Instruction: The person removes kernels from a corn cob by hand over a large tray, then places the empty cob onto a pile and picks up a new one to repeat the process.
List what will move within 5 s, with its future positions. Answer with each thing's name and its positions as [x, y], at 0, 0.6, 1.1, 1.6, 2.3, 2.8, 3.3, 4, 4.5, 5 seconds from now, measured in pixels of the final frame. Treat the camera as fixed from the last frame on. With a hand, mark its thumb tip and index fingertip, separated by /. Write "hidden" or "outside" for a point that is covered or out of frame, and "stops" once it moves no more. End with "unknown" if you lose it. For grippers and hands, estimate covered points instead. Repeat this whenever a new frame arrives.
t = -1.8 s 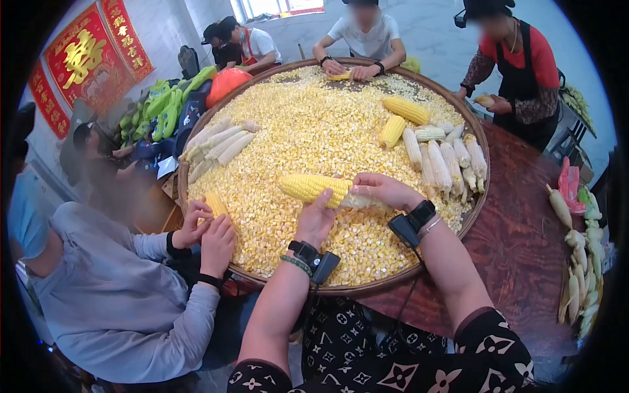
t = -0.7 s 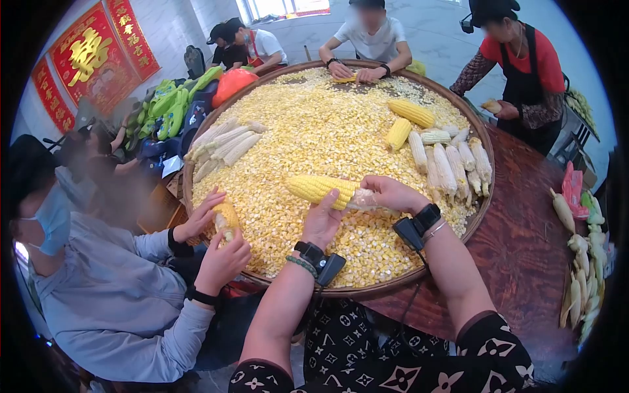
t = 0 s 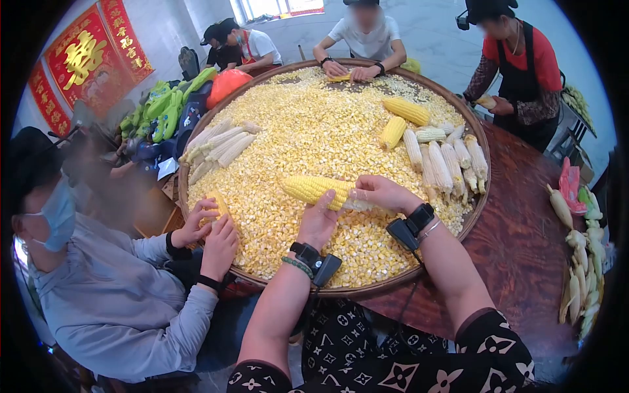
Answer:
right hand: [349, 193]/[357, 198] [353, 203]/[355, 198] [347, 191]/[358, 199] [349, 194]/[356, 198] [352, 197]/[356, 198] [351, 193]/[356, 197] [356, 178]/[356, 188] [351, 184]/[356, 191] [352, 199]/[356, 196] [350, 204]/[356, 195]

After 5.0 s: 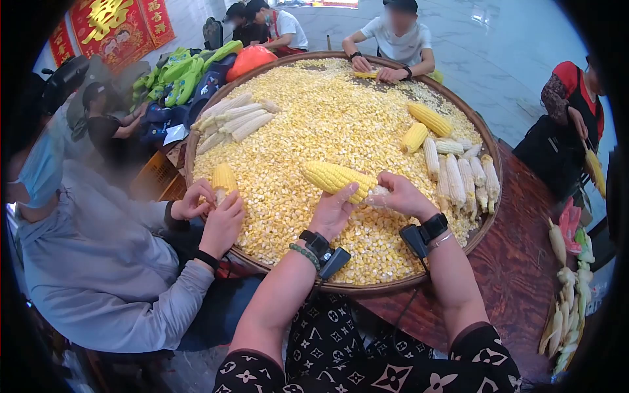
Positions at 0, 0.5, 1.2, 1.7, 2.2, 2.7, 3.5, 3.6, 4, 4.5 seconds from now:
right hand: [369, 201]/[376, 192] [375, 181]/[374, 190] [374, 190]/[381, 191] [381, 189]/[379, 191] [378, 180]/[375, 190] [377, 186]/[377, 186] [380, 177]/[383, 184] [377, 180]/[376, 191] [380, 188]/[377, 191] [378, 186]/[378, 183]

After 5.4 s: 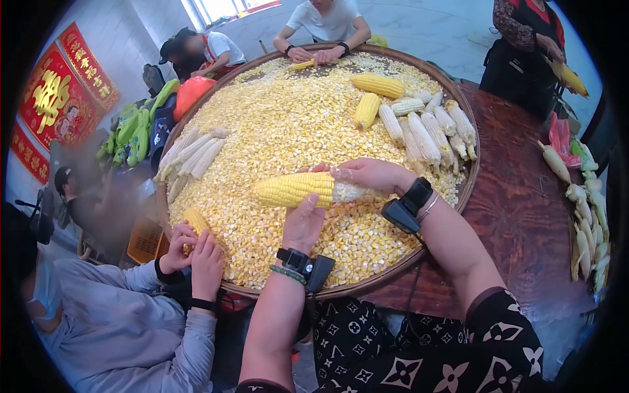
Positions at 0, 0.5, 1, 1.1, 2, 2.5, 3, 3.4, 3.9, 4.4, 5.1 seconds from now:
left hand: [316, 195]/[309, 169] [305, 186]/[312, 172] [304, 188]/[306, 170] [304, 188]/[304, 171] [306, 189]/[306, 170] [304, 187]/[307, 170] [305, 188]/[309, 170] [310, 186]/[314, 172] [306, 184]/[313, 172] [305, 186]/[309, 171] [300, 186]/[305, 171]
right hand: [331, 173]/[327, 186] [330, 191]/[332, 193] [334, 187]/[330, 190] [331, 178]/[327, 186] [328, 175]/[327, 188] [331, 181]/[331, 190] [335, 183]/[330, 188] [331, 186]/[326, 181] [335, 176]/[336, 184] [326, 177]/[325, 188] [330, 180]/[323, 187]

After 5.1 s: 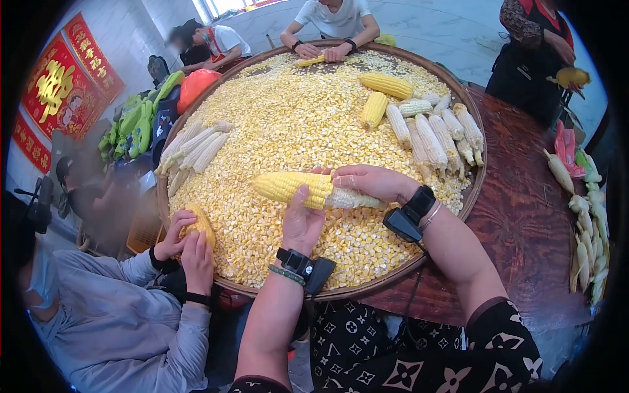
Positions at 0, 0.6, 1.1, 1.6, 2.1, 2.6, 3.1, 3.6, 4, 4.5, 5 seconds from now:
left hand: [305, 186]/[310, 170] [305, 183]/[316, 172] [304, 184]/[314, 172] [304, 183]/[315, 172] [307, 184]/[315, 173] [294, 182]/[305, 169] [287, 182]/[298, 172] [296, 181]/[300, 171] [297, 182]/[302, 172] [301, 181]/[303, 169] [307, 182]/[309, 172]
right hand: [335, 181]/[327, 187] [330, 188]/[335, 195] [332, 189]/[331, 195] [333, 189]/[330, 193] [336, 191]/[339, 189] [339, 174]/[341, 175] [330, 199]/[328, 170] [333, 186]/[328, 167] [333, 192]/[330, 170] [333, 169]/[333, 174] [330, 179]/[335, 194]

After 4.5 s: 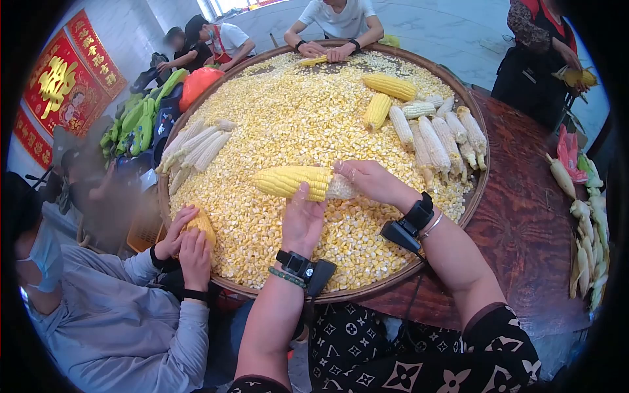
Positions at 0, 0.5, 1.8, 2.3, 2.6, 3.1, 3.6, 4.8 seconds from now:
left hand: [303, 182]/[305, 170] [309, 183]/[311, 173] [311, 183]/[312, 175] [310, 183]/[312, 175] [310, 183]/[313, 174] [313, 184]/[312, 176] stops
right hand: [335, 171]/[335, 176] [332, 181]/[337, 196] [331, 189]/[340, 194] [332, 192]/[339, 193] [333, 198]/[340, 192] [330, 197]/[342, 191] stops

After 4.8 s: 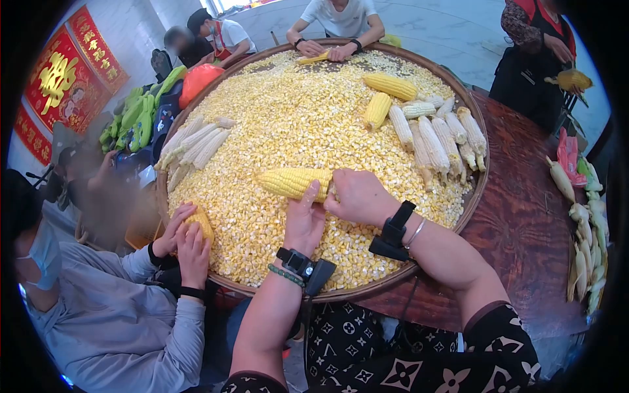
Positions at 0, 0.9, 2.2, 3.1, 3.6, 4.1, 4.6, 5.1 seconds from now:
right hand: [331, 196]/[343, 188] [329, 181]/[337, 188] [331, 173]/[339, 189] [331, 196]/[337, 196] [330, 186]/[340, 195] [330, 180]/[336, 191] [327, 189]/[344, 197] [328, 193]/[344, 197]

